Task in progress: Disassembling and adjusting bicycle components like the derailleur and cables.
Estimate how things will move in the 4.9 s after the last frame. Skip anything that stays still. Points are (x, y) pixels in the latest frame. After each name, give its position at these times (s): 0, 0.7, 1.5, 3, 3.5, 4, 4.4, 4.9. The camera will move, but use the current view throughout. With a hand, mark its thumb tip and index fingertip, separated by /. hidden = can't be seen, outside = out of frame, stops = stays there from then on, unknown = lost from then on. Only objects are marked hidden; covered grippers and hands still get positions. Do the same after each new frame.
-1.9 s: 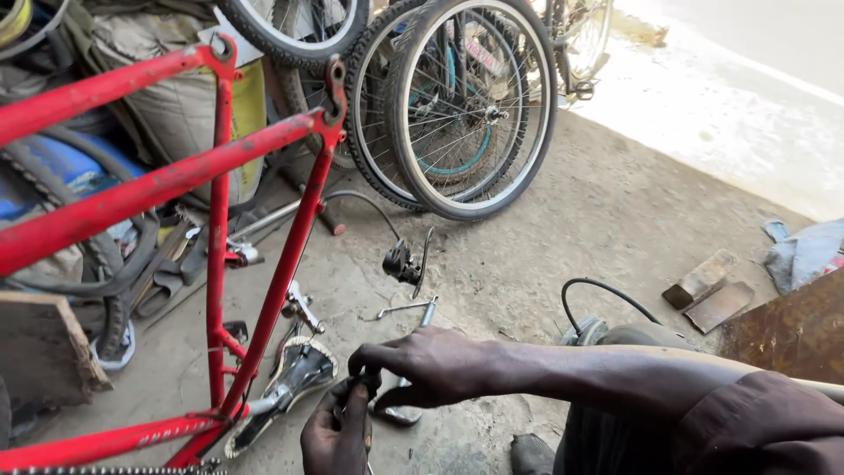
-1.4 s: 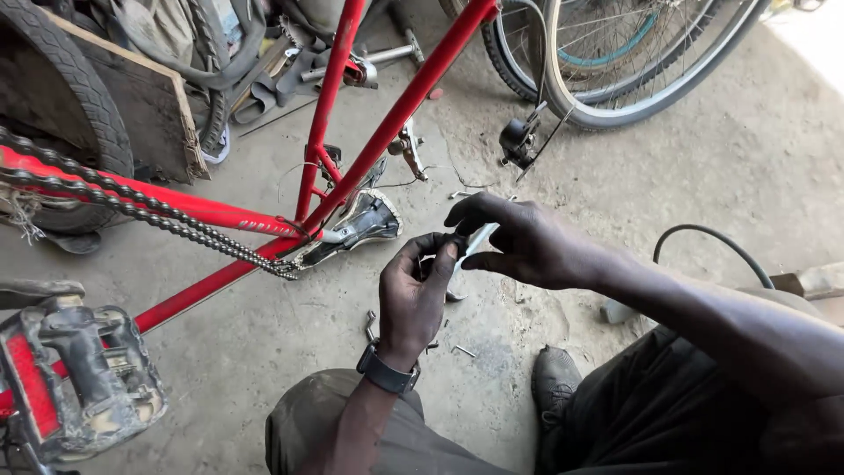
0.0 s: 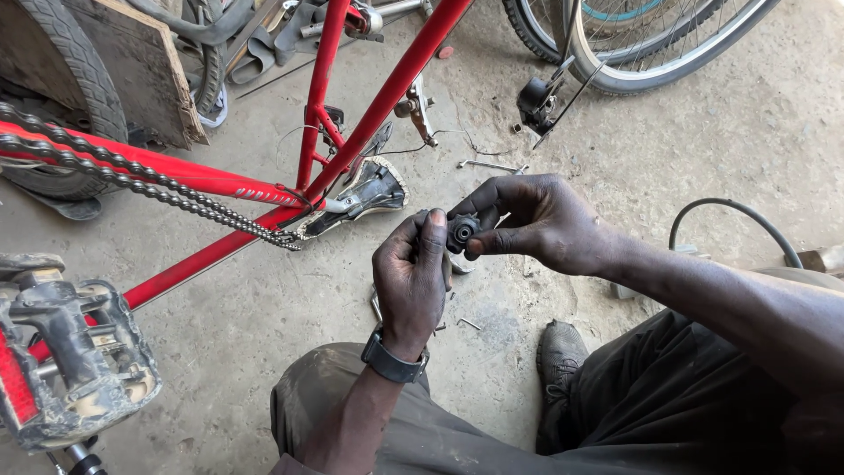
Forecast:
black toothed jockey wheel: (462, 231) (458, 226) (449, 216) hidden hidden (458, 251) (452, 232) (438, 208)
metal derailleur body: hidden (426, 253) (416, 244) hidden hidden hidden hidden (404, 237)
left hand: (435, 217)/(452, 245) (445, 226)/(451, 227) (438, 224)/(445, 225) unknown
right hand: (466, 246)/(455, 213) (463, 242)/(456, 212) (453, 232)/(446, 187) (462, 234)/(443, 203) (451, 254)/(447, 235) (515, 268)/(487, 238) (525, 256)/(490, 222) (475, 232)/(440, 190)

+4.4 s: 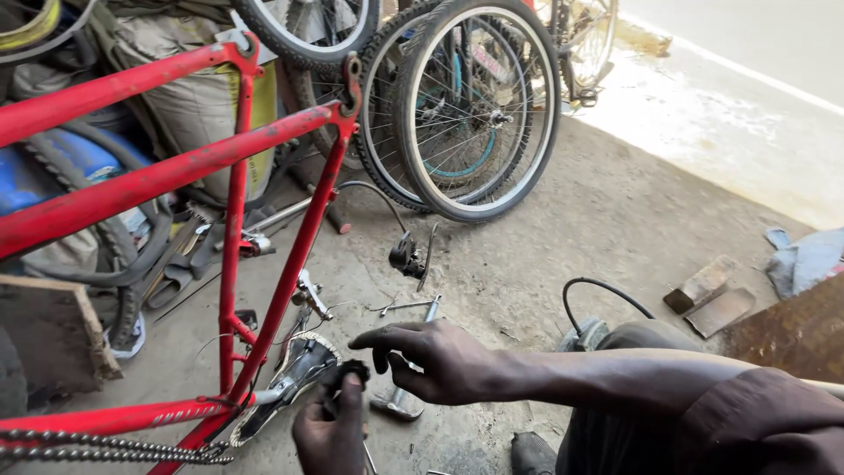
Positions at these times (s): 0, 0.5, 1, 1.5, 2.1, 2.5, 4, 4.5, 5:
black toothed jockey wheel: (352, 375) (322, 362) (279, 372) (301, 374) (303, 377) (326, 375) (285, 374) (298, 363) (303, 364)
metal derailleur body: hidden (302, 399) (262, 410) (284, 406) (281, 413) (301, 409) (264, 418) (272, 407) (274, 412)
small round metal washer cap: hidden hidden hidden hidden hidden hidden (384, 430) (365, 401) (330, 350)
left hand: (351, 385)/(352, 373) (315, 370)/(315, 369) (287, 380)/(287, 363) (300, 384)/(305, 370) (299, 387)/(301, 377) (320, 384)/(322, 377) (284, 386)/(287, 376) (290, 372)/(297, 368) (294, 376)/(305, 371)
right hand: (399, 375)/(358, 360) (358, 370)/(315, 348) (355, 363)/(302, 350) (353, 366)/(286, 355) (352, 372)/(285, 363) (347, 375)/(285, 368) (389, 416)/(376, 424) (335, 361)/(327, 354) (343, 351)/(325, 331)

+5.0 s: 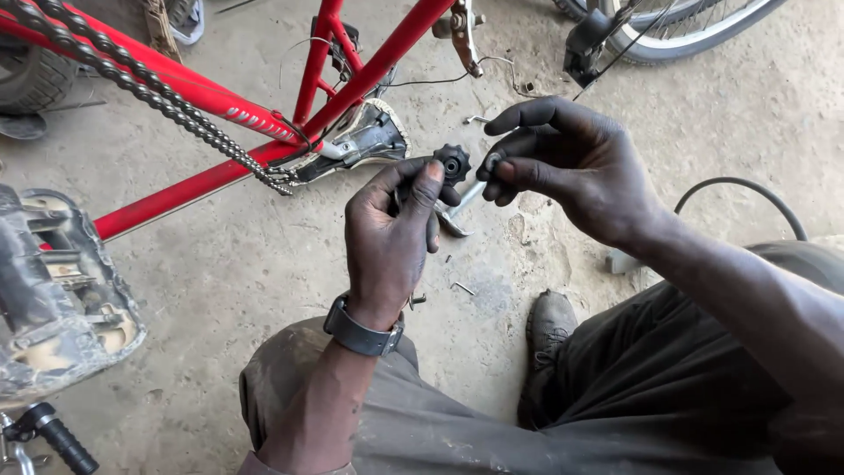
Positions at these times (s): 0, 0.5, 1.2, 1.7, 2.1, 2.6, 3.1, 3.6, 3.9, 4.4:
black toothed jockey wheel: (451, 164) (466, 169) (480, 172) (487, 182) (504, 201) (513, 197) (529, 196) (521, 176) (519, 188) (522, 190)
metal derailleur body: (398, 201) (422, 208) (433, 217) (442, 229) (450, 234) (460, 241) (455, 263) (429, 239) (429, 234) (430, 226)
small round metal washer cap: (493, 162) (483, 172) (486, 176) (491, 183) hidden hidden hidden hidden hidden hidden
left hand: (438, 172)/(446, 172) (464, 187)/(464, 179) (478, 195)/(474, 177) (483, 204)/(478, 180) (497, 214)/(494, 186) (497, 202)/(497, 189) (473, 199)/(518, 198) (476, 220)/(488, 186) (469, 190)/(497, 176) (472, 203)/(486, 191)
right hand: (510, 171)/(498, 136) (496, 184)/(492, 163) (499, 185)/(504, 166) (502, 195)/(489, 164) (518, 216)/(522, 188) (514, 205)/(516, 192) (522, 210)/(533, 178) (522, 186)/(529, 166) (520, 198)/(528, 171) (521, 197)/(532, 176)

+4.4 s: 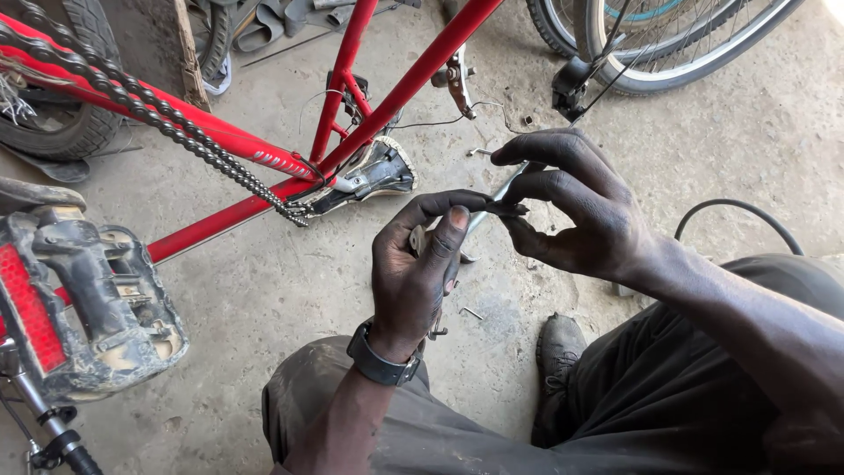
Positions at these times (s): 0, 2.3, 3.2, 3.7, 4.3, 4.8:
black toothed jockey wheel: (505, 208) hidden hidden hidden (508, 230) (519, 214)
metal derailleur body: (422, 243) hidden hidden hidden hidden (431, 279)
left hand: (459, 221)/(472, 210) (410, 244)/(485, 248) (411, 256)/(507, 250) (418, 246)/(517, 252) (416, 223)/(509, 216) (391, 223)/(492, 212)
right hand: (505, 216)/(513, 196) (515, 267)/(518, 237) (487, 277)/(490, 252) (500, 268)/(498, 245) (498, 232)/(495, 227) (519, 205)/(518, 205)

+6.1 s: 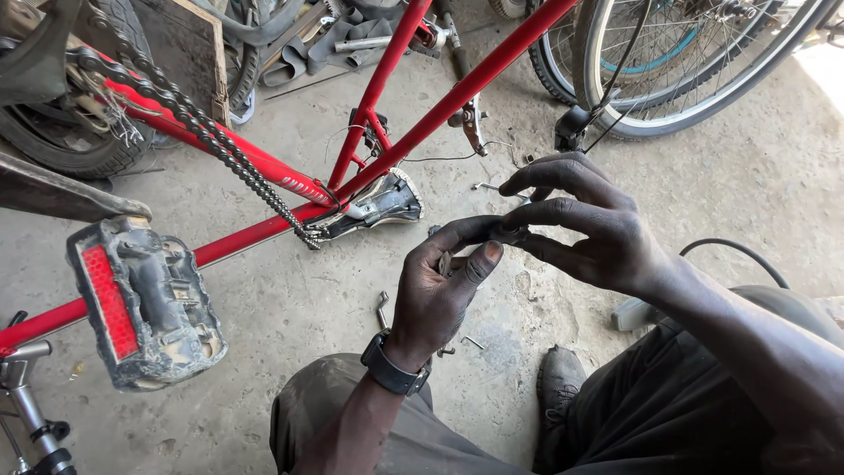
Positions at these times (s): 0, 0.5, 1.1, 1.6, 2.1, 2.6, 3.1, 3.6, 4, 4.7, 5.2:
black toothed jockey wheel: (508, 235) (507, 238) (507, 241) (507, 241) (487, 229) (494, 236) (493, 234) (475, 228) (434, 221) (430, 265) (429, 279)
metal derailleur body: (446, 265) (446, 264) (443, 267) (462, 274) (434, 258) (431, 260) (430, 258) (421, 249) (370, 253) hidden hidden
small round metal washer cap: hidden hidden hidden hidden hidden (490, 234) (489, 233) (452, 228) (424, 225) (425, 270) (426, 288)
left hand: (493, 248)/(496, 220) (482, 250)/(489, 232) (497, 249)/(487, 240) (496, 246)/(491, 238) (472, 237)/(467, 226) (477, 242)/(474, 236) (475, 238)/(472, 234) (463, 229)/(458, 220) (410, 238)/(405, 240) (420, 275)/(420, 271) (409, 289)/(411, 284)
right hand: (509, 230)/(508, 221) (506, 236)/(504, 224) (506, 247)/(506, 235) (516, 234)/(514, 233) (521, 220)/(508, 183) (502, 231)/(498, 240) (500, 230)/(498, 238) (477, 234)/(468, 217) (441, 237)/(433, 221) (427, 269)/(411, 262) (435, 288)/(410, 277)

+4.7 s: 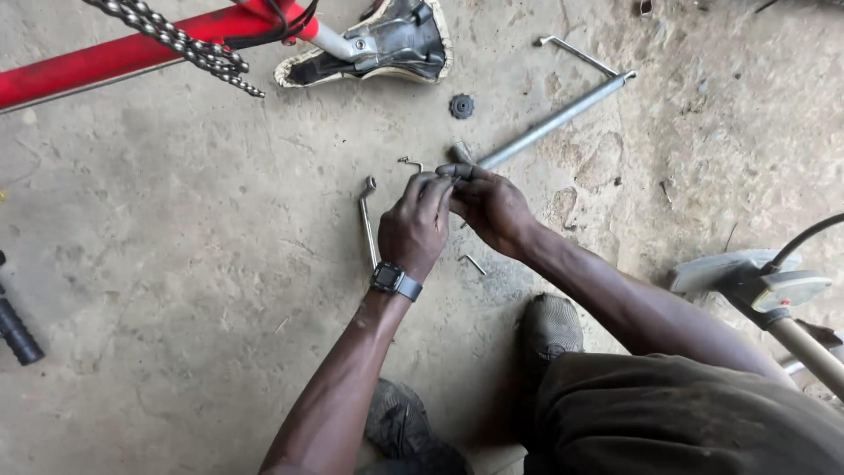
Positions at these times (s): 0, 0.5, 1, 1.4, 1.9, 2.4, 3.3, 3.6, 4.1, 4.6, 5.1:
black toothed jockey wheel: (441, 209) (452, 206) (434, 221) (438, 224) (442, 229) stops
metal derailleur body: hidden hidden hidden hidden hidden (673, 163) (804, 211) (828, 199) (634, 173) hidden hidden
flat wooden block: hidden hidden hidden hidden outside outside outside outside outside (753, 270) (593, 216)
left hand: (447, 189)/(448, 182) (430, 202)/(433, 196) (427, 224)/(427, 221) (454, 229)/(450, 226) (471, 207)/(461, 190) (727, 152)/(715, 148) (827, 229)/(838, 219) outside (660, 187)/(658, 180) (457, 224)/(458, 213) (426, 230)/(420, 224)
right hand: (459, 183)/(439, 166) (465, 209)/(434, 185) (507, 150)/(505, 140) (499, 177)/(499, 167) (497, 195)/(499, 184) (729, 128)/(697, 116) outside outside outside/(843, 169) outside (642, 249)/(624, 203)

